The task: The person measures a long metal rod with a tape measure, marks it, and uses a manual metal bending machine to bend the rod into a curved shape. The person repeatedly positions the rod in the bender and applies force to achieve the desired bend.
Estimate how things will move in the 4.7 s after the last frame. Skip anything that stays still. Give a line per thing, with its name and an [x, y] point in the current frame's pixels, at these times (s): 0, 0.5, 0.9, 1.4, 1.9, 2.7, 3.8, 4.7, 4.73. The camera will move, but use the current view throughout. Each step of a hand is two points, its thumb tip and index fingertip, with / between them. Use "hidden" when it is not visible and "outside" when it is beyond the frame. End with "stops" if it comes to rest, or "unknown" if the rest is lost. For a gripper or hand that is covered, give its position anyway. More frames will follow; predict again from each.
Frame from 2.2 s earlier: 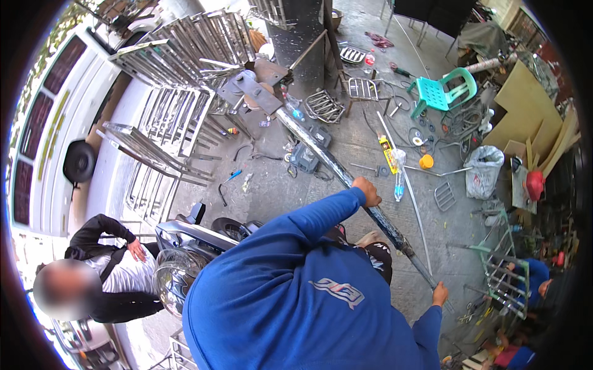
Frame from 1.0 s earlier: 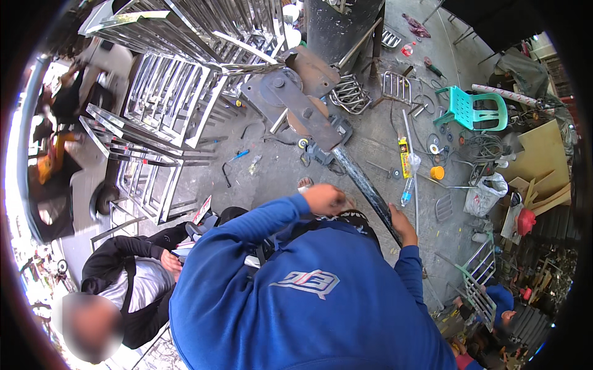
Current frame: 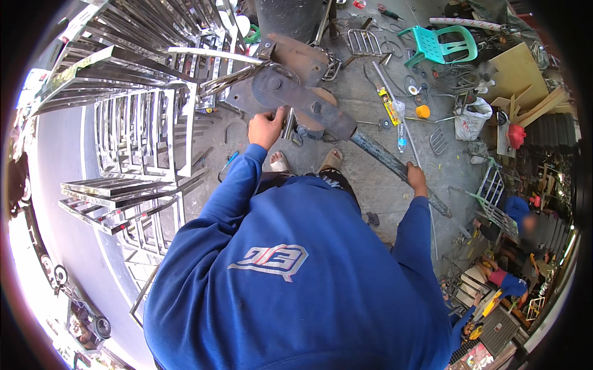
long steel bender lever: [382, 155] [378, 159] [381, 158] [383, 159] [379, 173] stops
left hand: [283, 108]/[277, 121] [281, 111]/[278, 125] [282, 114]/[278, 128] [293, 134]/[287, 142] [260, 151]/[259, 157] [279, 172]/[273, 178] [391, 195]/[380, 195] [462, 231]/[456, 228] [467, 230]/[461, 227]
right hand: [407, 167]/[408, 168] [407, 168]/[408, 169] [409, 170]/[408, 168] [420, 175]/[433, 190] [382, 186]/[379, 190] [362, 180]/[360, 179] [423, 240]/[418, 239] [464, 240]/[461, 241] [467, 237]/[464, 237]

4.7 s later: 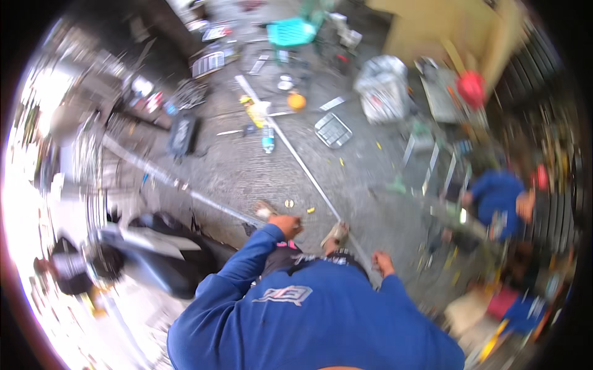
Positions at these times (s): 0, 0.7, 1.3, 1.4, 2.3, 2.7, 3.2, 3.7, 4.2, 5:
white marker pen: hidden hidden [294, 81] [294, 81] [292, 130] [314, 185] [290, 54] [362, 182] [305, 170] [277, 151]
left hand: [299, 231]/[293, 227] [288, 212]/[283, 211] [331, 179]/[332, 183] [334, 178]/[334, 181] [297, 142]/[289, 144] [320, 207]/[326, 219] [250, 245]/[270, 244] [229, 245]/[233, 250] [196, 231]/[196, 238] [149, 259]/[140, 262]
right hand: [373, 253]/[371, 254] [363, 156]/[363, 160] [294, 93]/[297, 87] [293, 90]/[298, 85] [292, 122]/[291, 128] [318, 182]/[311, 191] [306, 73]/[288, 62] [364, 177]/[360, 174] [301, 170]/[299, 165] [269, 148]/[273, 143]

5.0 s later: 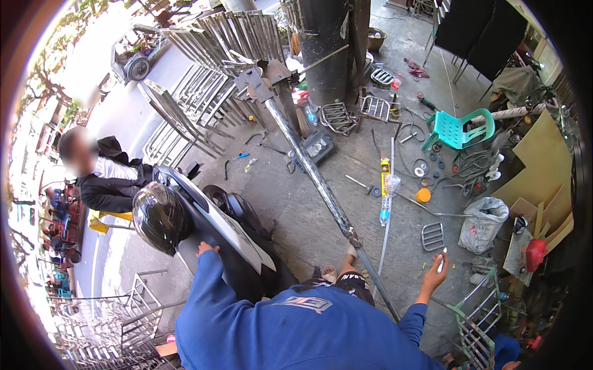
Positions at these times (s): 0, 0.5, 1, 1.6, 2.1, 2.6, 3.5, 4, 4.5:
long steel bender lever: [320, 183] [320, 183] [320, 183] [320, 183] [329, 184] [332, 189] [333, 189] [323, 176] [357, 218]
white marker pen: [442, 260] [414, 146] [307, 118] [282, 99] [269, 113] [271, 118] [272, 118] [254, 105] [219, 69]
shiny bent metal rod: [237, 64] [237, 64] [237, 64] [237, 64] [256, 68] [256, 69] [257, 70] [248, 61] [229, 54]
left hand: [218, 249]/[203, 243] [229, 248]/[231, 242] [223, 124]/[220, 128] [225, 66]/[225, 63] [248, 65]/[248, 60] [248, 64]/[248, 61] [249, 64]/[249, 62] [237, 45]/[240, 52] [225, 54]/[232, 67]
right hand: [442, 256]/[443, 252] [408, 143]/[411, 140] [301, 113]/[309, 114] [282, 87]/[284, 95] [267, 108]/[274, 109] [268, 112]/[277, 115] [269, 113]/[276, 116] [254, 98]/[263, 99] [219, 67]/[220, 67]

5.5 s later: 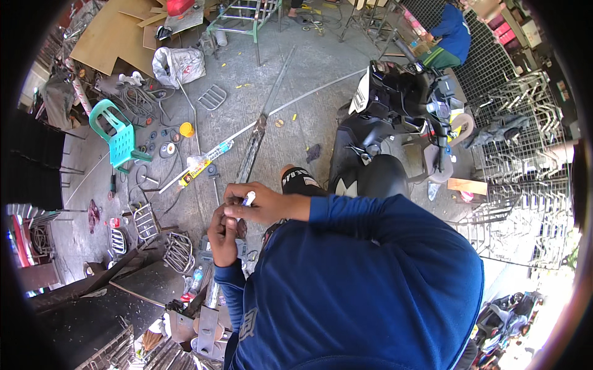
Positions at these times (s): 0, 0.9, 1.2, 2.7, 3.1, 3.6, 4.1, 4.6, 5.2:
long steel bender lever: [246, 166] [230, 218] [225, 225] [237, 205] [237, 205] [236, 219] [218, 201] [223, 195] [250, 220]
left hand: [227, 219]/[230, 207] [244, 170]/[243, 187] [241, 169]/[241, 187] [267, 150]/[262, 159] [260, 152]/[258, 159] [258, 168]/[251, 175] [266, 150]/[254, 156] [271, 151]/[263, 157] [258, 170]/[253, 179]
right hand: [234, 209]/[230, 205] [311, 43]/[311, 44] [320, 45]/[324, 48] [339, 48]/[342, 50] [323, 49]/[325, 56] [334, 61]/[330, 57] [336, 47]/[336, 47] [346, 46]/[346, 49] [330, 58]/[328, 60]

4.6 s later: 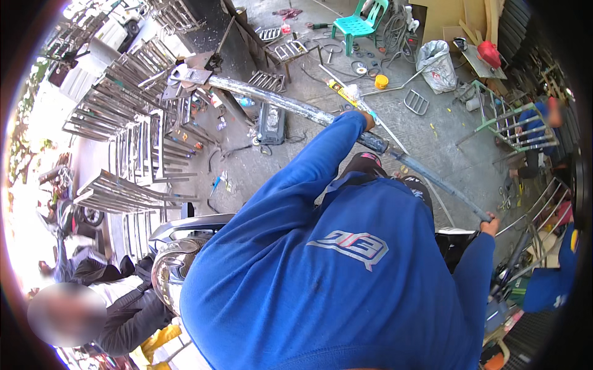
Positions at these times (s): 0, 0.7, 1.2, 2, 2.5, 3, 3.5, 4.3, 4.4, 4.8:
long steel bender lever: [324, 118] [353, 126] [370, 115] [357, 127] [360, 127] [320, 117] [316, 119] [310, 129] [311, 129] [314, 126]
left hand: [373, 126]/[366, 123] [351, 123]/[343, 122] [338, 123]/[332, 121] [362, 120]/[346, 127] [358, 119]/[342, 127] [370, 128]/[360, 130] [372, 127]/[356, 130] [366, 144]/[349, 141] [365, 142]/[347, 139] [365, 133]/[346, 133]
right hand: [496, 216]/[494, 216] [481, 194]/[478, 192] [479, 171]/[475, 174] [481, 191]/[477, 195] [480, 190]/[476, 193] [491, 202]/[490, 201] [488, 207]/[488, 209] [485, 233]/[484, 235] [484, 229]/[484, 230] [484, 215]/[485, 215]

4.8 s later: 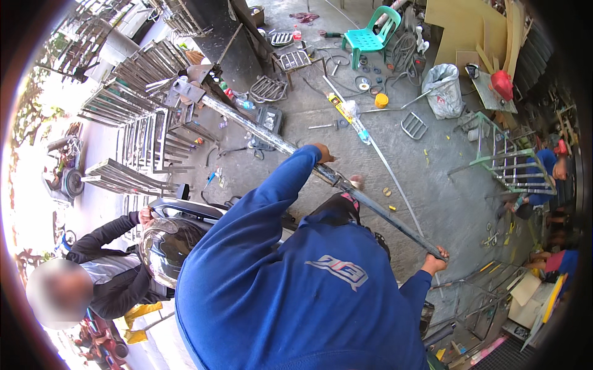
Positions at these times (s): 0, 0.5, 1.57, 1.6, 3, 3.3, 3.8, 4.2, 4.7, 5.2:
long steel bender lever: [289, 150] [296, 139] [225, 100] [223, 101] [220, 98] [192, 87] [269, 124] [268, 127] [244, 108] [194, 86]
white marker pen: hidden [348, 138] [178, 105] [175, 104] [143, 84] [172, 106] [185, 102] [205, 101] [200, 102] [177, 105]
left hand: [337, 161]/[321, 157] [349, 141]/[339, 145] [177, 110]/[180, 104] [172, 109]/[175, 103] [142, 91]/[144, 87] [167, 112]/[173, 106] [180, 107]/[185, 105] [197, 108]/[201, 107] [192, 109]/[197, 105] [170, 116]/[179, 108]
right hand: [448, 254]/[448, 255] [444, 214]/[440, 217] [240, 93]/[244, 92] [236, 94]/[241, 94] [224, 98]/[234, 101] [164, 106]/[172, 104] [308, 123]/[318, 131] [306, 133]/[316, 144] [274, 108]/[281, 107] [173, 101]/[172, 104]

